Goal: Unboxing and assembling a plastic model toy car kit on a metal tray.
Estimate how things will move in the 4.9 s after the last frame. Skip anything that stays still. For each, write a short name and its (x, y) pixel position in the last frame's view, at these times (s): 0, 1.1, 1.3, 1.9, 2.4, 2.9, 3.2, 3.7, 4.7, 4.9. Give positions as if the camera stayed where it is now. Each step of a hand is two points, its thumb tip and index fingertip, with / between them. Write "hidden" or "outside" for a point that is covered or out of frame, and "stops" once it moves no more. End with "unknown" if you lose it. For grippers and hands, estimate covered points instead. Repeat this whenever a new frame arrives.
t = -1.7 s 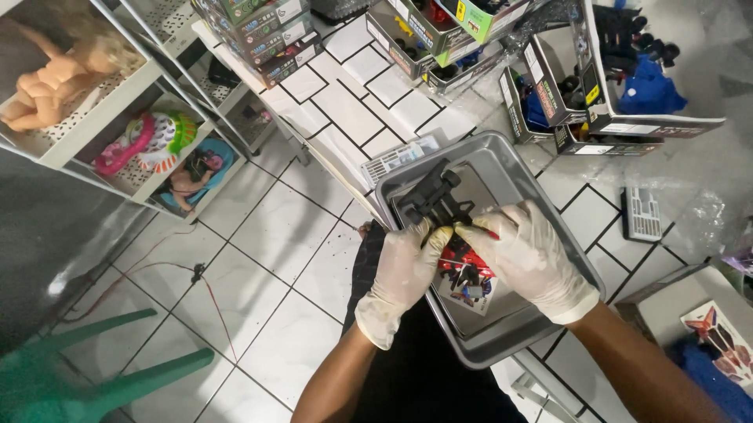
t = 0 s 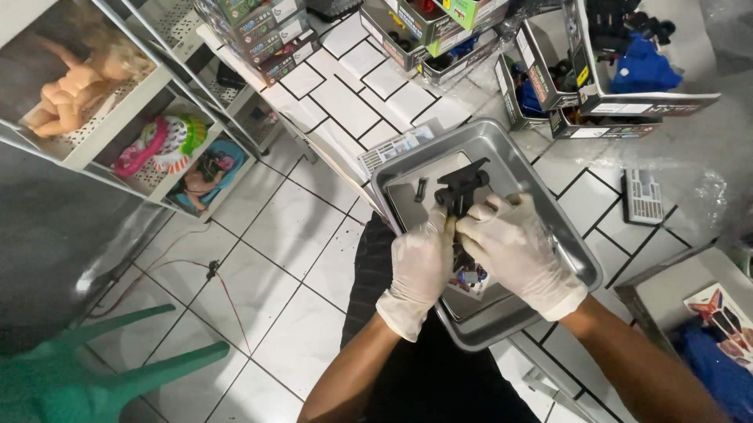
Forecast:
black toy car chassis: (459, 194) (448, 186) (446, 184) (456, 230) (448, 255) (459, 244) (466, 230) (455, 230) (456, 242) (458, 240)
black wheel on metal axle: hidden hidden hidden (494, 212) (505, 188) (481, 210) (494, 205) hidden hidden hidden
left hand: (451, 222)/(444, 221) (437, 209)/(432, 204) (436, 208)/(431, 201) (453, 225)/(447, 209) (429, 236)/(426, 240) (432, 215)/(436, 220) (424, 218)/(435, 220) (451, 229)/(446, 235) (482, 220)/(462, 236) (473, 218)/(459, 233)
right hand: (454, 235)/(464, 234) (479, 221)/(488, 212) (481, 217)/(490, 201) (455, 218)/(461, 199) (501, 193)/(489, 185) (447, 228)/(454, 201) (454, 215)/(461, 199) (451, 212)/(454, 185) (462, 223)/(459, 200) (459, 219)/(449, 194)

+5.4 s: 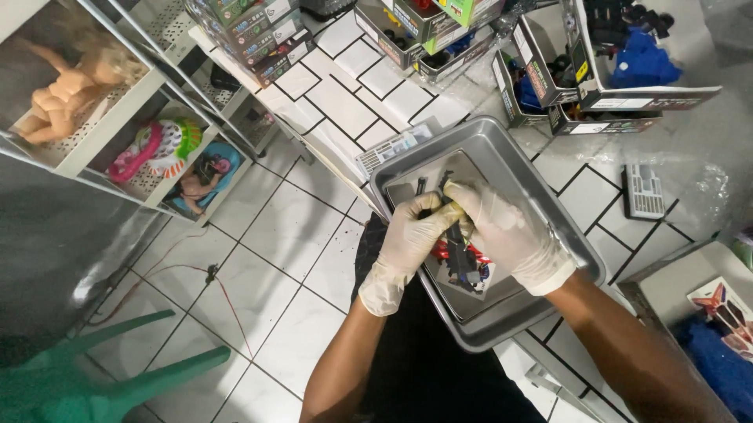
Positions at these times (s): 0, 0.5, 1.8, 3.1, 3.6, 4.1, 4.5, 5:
black toy car chassis: (456, 239) (454, 242) (436, 239) (430, 230) (420, 234) (436, 242) (435, 234) (438, 235)
black wheel on metal axle: (425, 214) (417, 219) (406, 227) hidden hidden hidden hidden hidden
left hand: (475, 206)/(458, 223) (455, 207)/(437, 222) (447, 220)/(428, 232) (438, 201)/(429, 171) (418, 198)/(424, 161) (424, 211)/(433, 174) (424, 205)/(427, 170) (429, 203)/(430, 169)
right hand: (456, 216)/(446, 187) (448, 217)/(441, 196) (435, 219)/(435, 198) (443, 205)/(430, 185) (447, 198)/(444, 185) (442, 210)/(442, 206) (458, 208)/(466, 204) (445, 210)/(450, 196)

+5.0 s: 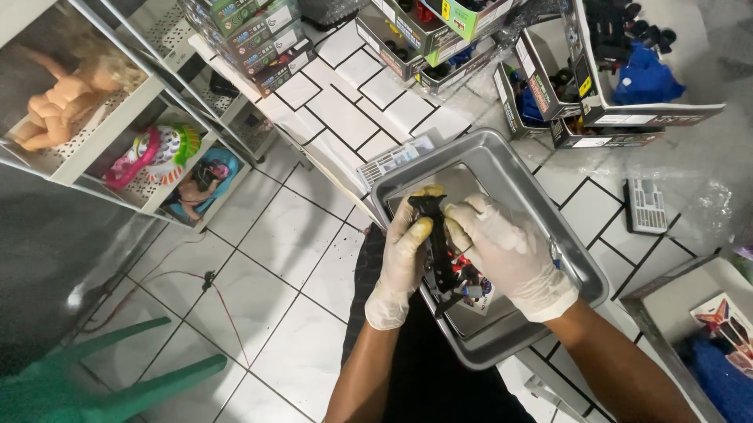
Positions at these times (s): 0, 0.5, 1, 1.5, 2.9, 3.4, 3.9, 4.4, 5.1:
black toy car chassis: (440, 253) (440, 244) (462, 224) (451, 214) (445, 219) stops
black wheel on metal axle: hidden hidden (389, 230) (417, 239) (412, 252) (426, 269) (426, 267) (434, 263) (412, 260)
left hand: (431, 218)/(432, 183) (421, 208)/(428, 184) (383, 209)/(385, 197) (404, 225)/(419, 220) (416, 249)/(419, 245) (452, 270)/(441, 262) (449, 264)/(437, 257) (454, 264)/(446, 257) (404, 241)/(425, 238)
right hand: (447, 224)/(452, 210) (439, 240)/(447, 211) (468, 221)/(475, 208) (446, 245)/(435, 221) (480, 280)/(475, 270) (447, 258)/(450, 245) (451, 257)/(457, 251) (453, 254)/(459, 243) (441, 253)/(439, 241)

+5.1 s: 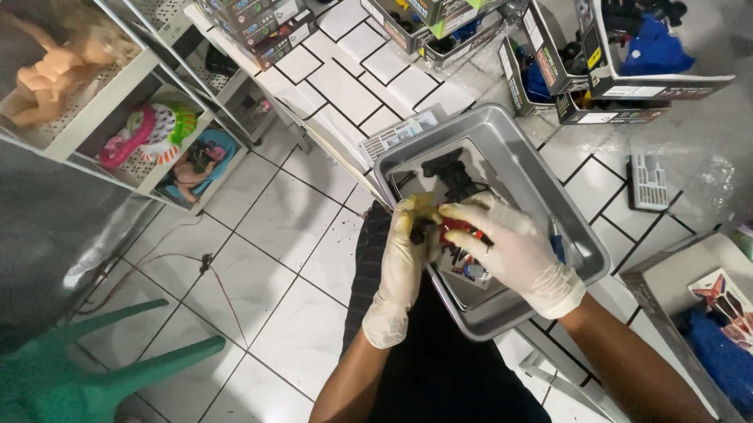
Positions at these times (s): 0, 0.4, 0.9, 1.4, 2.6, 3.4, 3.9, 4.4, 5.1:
black wheel on metal axle: (419, 233) (424, 240) (432, 251) hidden hidden hidden hidden hidden hidden
small black toy wheel: hidden hidden hidden (478, 214) (401, 256) (434, 215) (431, 216) (432, 217) (440, 213)
left hand: (411, 213)/(433, 210) (427, 217)/(440, 208) (460, 240)/(455, 243) (465, 243)/(470, 257) (416, 266)/(399, 243) (430, 212)/(423, 206) (436, 216)/(424, 213) (435, 216)/(426, 216) (427, 217)/(431, 215)
right hand: (449, 225)/(446, 213) (452, 226)/(456, 215) (456, 234)/(453, 213) (462, 236)/(459, 228) (504, 210)/(491, 201) (432, 217)/(435, 199) (429, 216)/(438, 206) (434, 219)/(440, 209) (454, 209)/(447, 201)

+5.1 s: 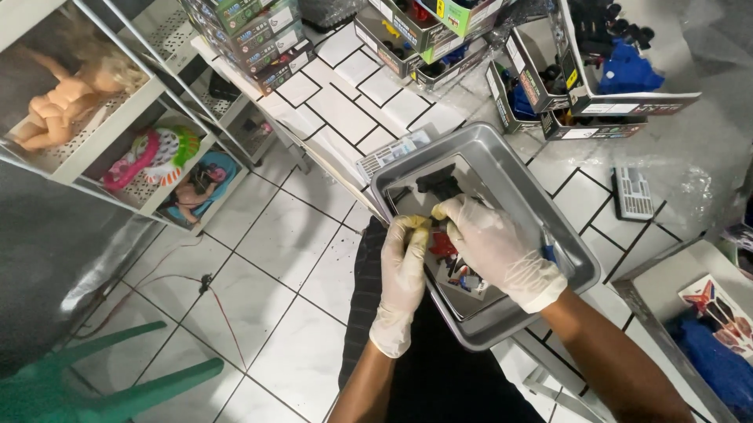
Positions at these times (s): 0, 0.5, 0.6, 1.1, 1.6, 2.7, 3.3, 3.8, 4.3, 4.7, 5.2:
left hand: (423, 228)/(427, 226) (367, 214)/(415, 197) (361, 217)/(412, 196) (406, 235)/(413, 211) (425, 236)/(418, 231) (425, 236)/(421, 236) (427, 232)/(422, 227) (439, 233)/(433, 234) (423, 233)/(414, 223) (428, 235)/(417, 225) (386, 252)/(381, 245)
right hand: (449, 221)/(442, 213) (441, 229)/(435, 219) (422, 240)/(425, 222) (429, 232)/(433, 224) (425, 230)/(428, 218) (435, 245)/(430, 226) (434, 226)/(438, 218) (437, 238)/(436, 214) (412, 232)/(411, 212) (434, 226)/(431, 221) (498, 176)/(488, 170)

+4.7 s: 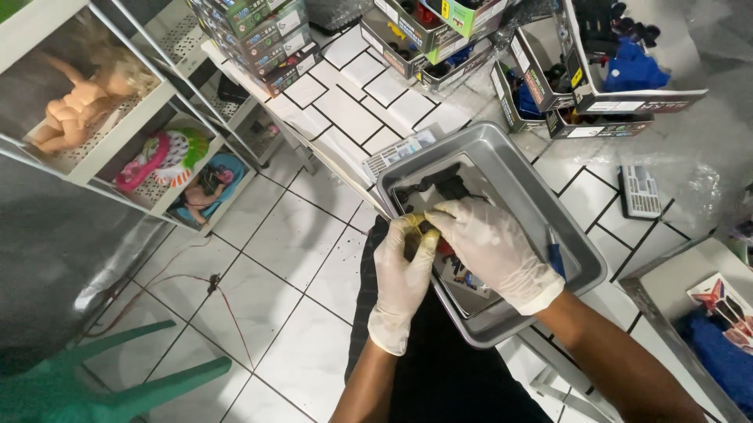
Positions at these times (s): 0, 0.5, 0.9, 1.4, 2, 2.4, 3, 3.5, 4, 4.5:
black toy car chassis: (452, 188) (452, 188) (452, 188) (452, 188) (452, 188) (452, 188) (452, 188) (452, 188) (452, 188) (465, 152)
shallow cardboard kit box: (465, 236) (465, 236) (465, 236) (465, 236) (465, 236) (465, 236) (465, 236) (465, 236) (463, 229) (462, 188)
left hand: (433, 233)/(422, 222) (392, 249)/(386, 242) (409, 230)/(410, 227) (420, 234)/(417, 229) (419, 230)/(415, 232) (424, 230)/(418, 235) (439, 225)/(438, 229) (424, 220)/(419, 211) (418, 225)/(397, 203) (417, 227)/(394, 185)
right hand: (439, 224)/(436, 219) (503, 174)/(493, 169) (433, 244)/(429, 217) (425, 242)/(431, 225) (426, 238)/(431, 231) (429, 237)/(434, 229) (441, 222)/(446, 214) (458, 214)/(443, 207) (492, 189)/(491, 185) (510, 150)/(510, 138)

